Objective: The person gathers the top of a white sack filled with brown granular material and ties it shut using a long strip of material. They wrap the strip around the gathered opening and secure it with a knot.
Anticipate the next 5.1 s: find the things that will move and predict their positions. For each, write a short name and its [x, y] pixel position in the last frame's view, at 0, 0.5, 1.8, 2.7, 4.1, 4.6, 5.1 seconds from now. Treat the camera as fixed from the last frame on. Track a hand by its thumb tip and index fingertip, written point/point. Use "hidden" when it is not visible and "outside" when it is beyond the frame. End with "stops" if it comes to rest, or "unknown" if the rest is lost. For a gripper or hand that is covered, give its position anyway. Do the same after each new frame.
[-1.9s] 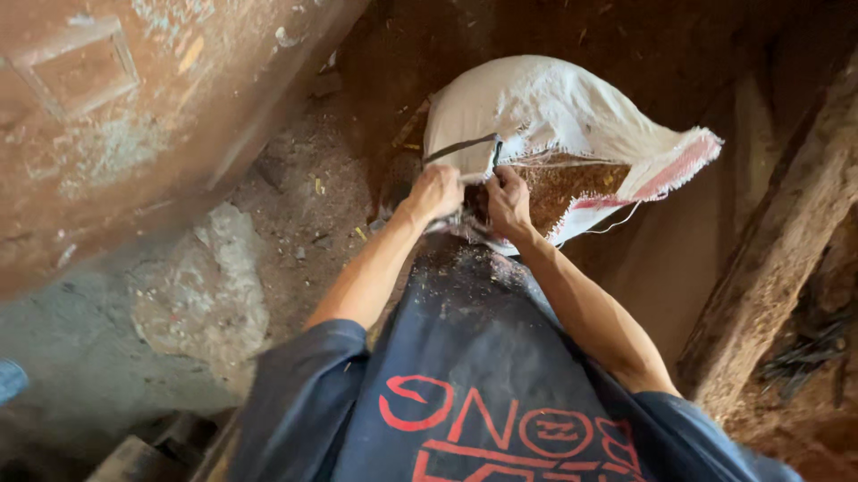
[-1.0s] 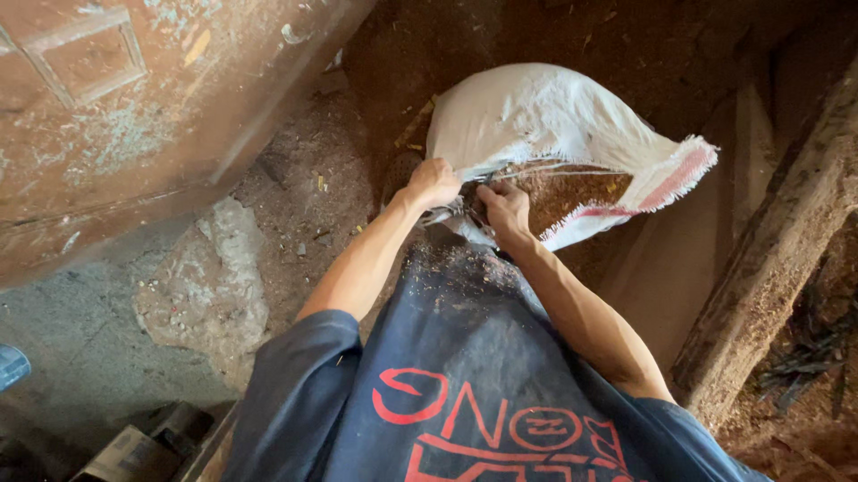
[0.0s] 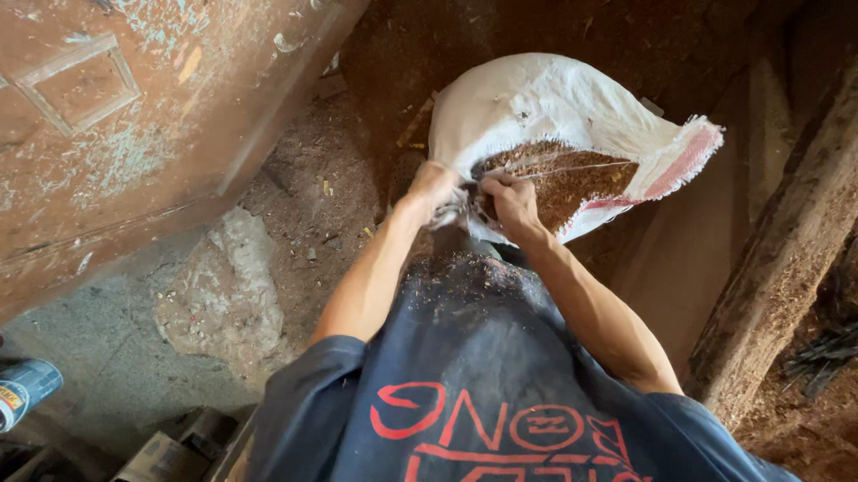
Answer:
white woven sack: [547, 142] [548, 124] [547, 138] stops
long dark tying strip: [472, 187] [533, 138] [498, 166] [487, 188] hidden hidden hidden
left hand: [456, 179]/[455, 190] [471, 151]/[451, 140] [469, 181]/[463, 182] [476, 194]/[475, 183] [469, 174]/[466, 158] stops
right hand: [488, 182]/[483, 183] [538, 158]/[536, 162] [488, 172]/[487, 175] [486, 171]/[464, 167] [492, 176]/[483, 177] [479, 168]/[462, 172] [483, 177]/[475, 183]

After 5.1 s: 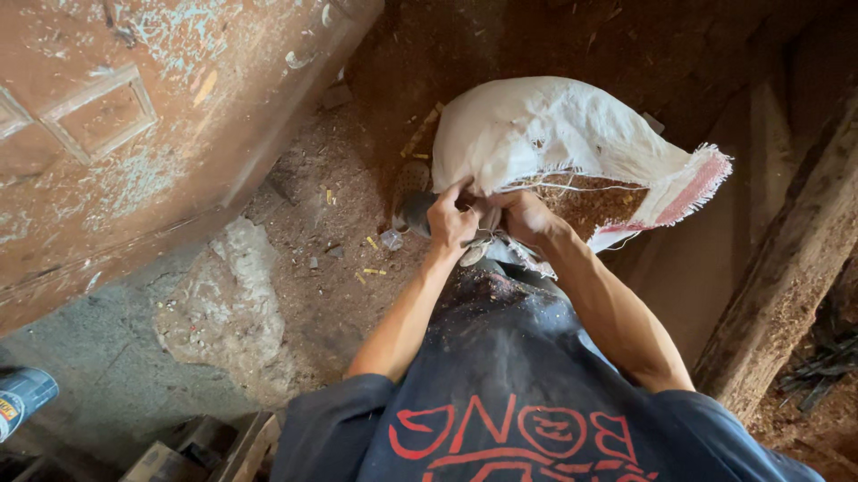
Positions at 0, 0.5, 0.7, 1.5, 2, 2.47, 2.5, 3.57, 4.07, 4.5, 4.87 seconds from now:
white woven sack: [552, 163] [552, 160] [553, 158] [557, 157] [566, 159] [559, 162] [557, 161] [541, 151] [550, 161] [575, 170] [568, 169]
long dark tying strip: hidden [475, 188] [459, 180] [454, 179] [464, 180] [435, 157] [430, 156] [484, 43] [523, 95] [589, 120] [538, 173]
left hand: [481, 200]/[469, 178] [467, 178]/[471, 176] [459, 178]/[458, 179] [464, 173]/[460, 171] [464, 164]/[461, 165] [417, 133]/[429, 142] [415, 128]/[425, 138] [505, 253]/[489, 196] [517, 204]/[490, 181] [564, 155]/[546, 162] [534, 185]/[515, 150]
right hand: [490, 199]/[482, 204] [484, 192]/[487, 192] [483, 186]/[487, 182] [493, 182]/[490, 168] [498, 178]/[495, 163] [505, 180]/[503, 172] [505, 180]/[503, 172] [482, 47]/[476, 62] outside/[529, 12] [603, 166]/[609, 140] [534, 181]/[522, 187]

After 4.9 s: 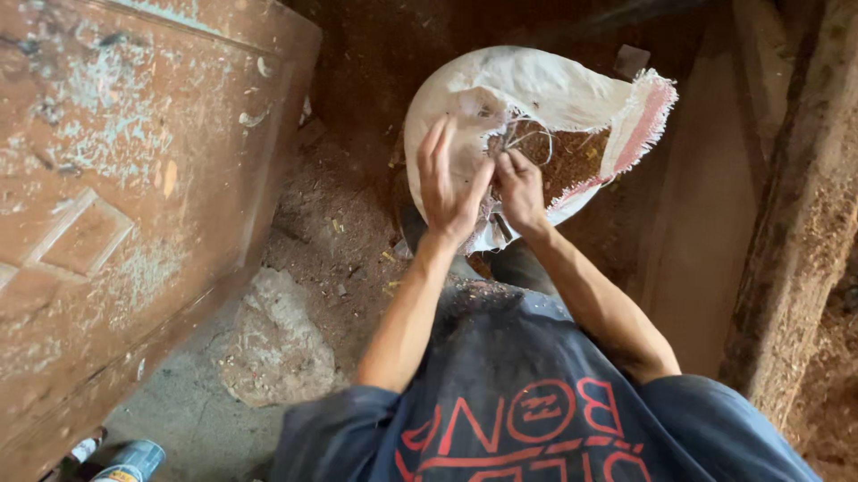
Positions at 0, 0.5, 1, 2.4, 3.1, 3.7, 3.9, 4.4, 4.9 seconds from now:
long dark tying strip: [501, 145] [512, 141] [551, 205] [593, 210] [588, 218] [589, 210] [584, 209] stops
left hand: [491, 167]/[459, 137] [482, 210]/[466, 187] [483, 215]/[459, 188] [558, 198]/[546, 216] [553, 211]/[545, 226] [555, 211]/[539, 195] [555, 189]/[544, 208] [563, 207]/[549, 218] [556, 205]/[538, 201]
right hand: [500, 154]/[490, 165] [537, 181]/[540, 196] [558, 207]/[543, 215] [585, 209]/[576, 214] [576, 220]/[566, 222] [572, 216]/[563, 209] [567, 216]/[557, 211] [568, 215]/[566, 216] [550, 206]/[547, 204]

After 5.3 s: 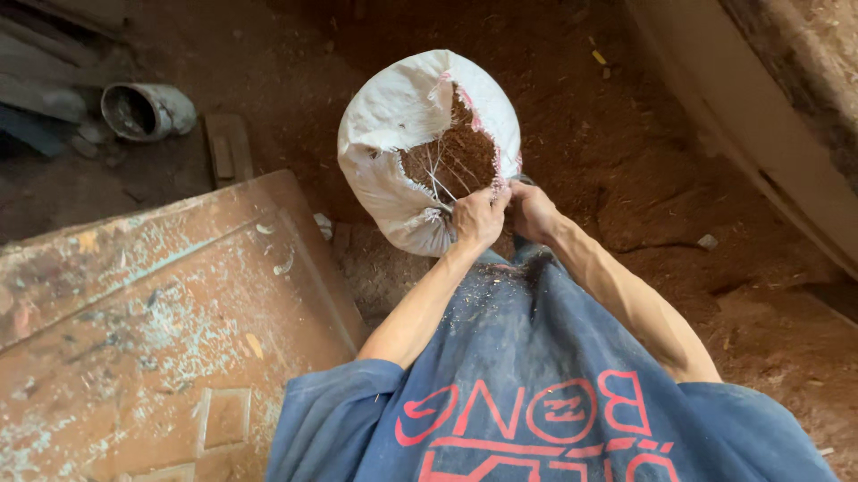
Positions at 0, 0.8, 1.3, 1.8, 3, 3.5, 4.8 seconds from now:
white woven sack: [429, 147] [444, 148] [425, 160] [432, 160] [445, 166] [462, 163] [458, 149]
long dark tying strip: [523, 176] [515, 208] [437, 151] [441, 128] [429, 157] [428, 168] [460, 95]
left hand: [508, 188]/[499, 193] [500, 179]/[497, 173] [443, 175]/[430, 164] [452, 211]/[403, 204] [411, 182]/[397, 178] [429, 207]/[430, 200] [436, 202]/[438, 193]
right hand: [502, 189]/[485, 190] [519, 189]/[505, 184] [503, 191]/[500, 170] [449, 141]/[451, 152] [447, 177]/[444, 186] [452, 187]/[450, 193] [467, 127]/[470, 135]

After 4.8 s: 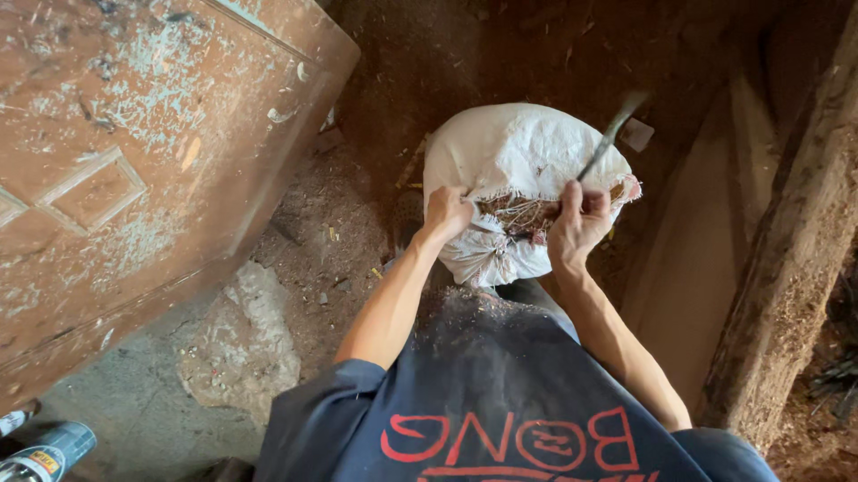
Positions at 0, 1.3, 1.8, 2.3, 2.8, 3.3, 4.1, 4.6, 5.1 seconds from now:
white woven sack: [520, 187] [528, 188] [532, 190] [534, 188] [533, 191] [533, 192] [527, 165] [518, 196] [520, 182]
long dark tying strip: [590, 163] [536, 192] [529, 193] [529, 192] [483, 191] [461, 169] [488, 169] [455, 60] [544, 89]
left hand: [466, 202]/[471, 197] [491, 224]/[497, 210] [470, 203]/[467, 203] [472, 186]/[462, 182] [478, 203]/[480, 198] [446, 164]/[448, 159] [488, 155]/[482, 133] [504, 278]/[499, 235] [522, 239]/[488, 174]
right hand: [568, 186]/[563, 192] [509, 170]/[473, 194] [487, 197]/[478, 208] [492, 188]/[495, 208] [503, 183]/[511, 205] [522, 171]/[516, 182] [503, 162]/[496, 169] [463, 69]/[458, 83] [551, 95]/[551, 118]

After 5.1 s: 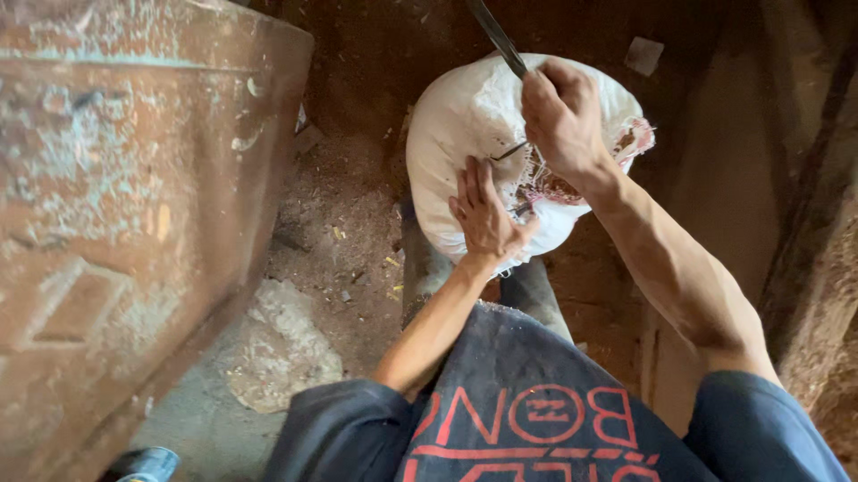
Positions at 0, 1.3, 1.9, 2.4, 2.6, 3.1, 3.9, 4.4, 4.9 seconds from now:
white woven sack: [516, 158] [520, 166] [517, 152] [507, 142] [508, 138] [524, 149] [496, 173] [489, 163] [520, 164]
long dark tying strip: [520, 74] [615, 191] [582, 160] [615, 142] [607, 168] [643, 155] [466, 170] [512, 152] [601, 203]
left hand: [532, 217]/[479, 159] [530, 205]/[488, 159] [549, 149]/[556, 117] [535, 168]/[540, 147] [527, 172]/[532, 148] [536, 187]/[535, 171] [501, 170]/[494, 157] [503, 198]/[478, 189] [536, 187]/[519, 161]
right hand: [530, 79]/[536, 105] [625, 197]/[616, 214] [620, 119]/[620, 105] [586, 134]/[578, 136] [579, 156]/[577, 168] [645, 161]/[619, 157] [489, 173]/[480, 173] [528, 196]/[529, 201] [588, 220]/[569, 228]

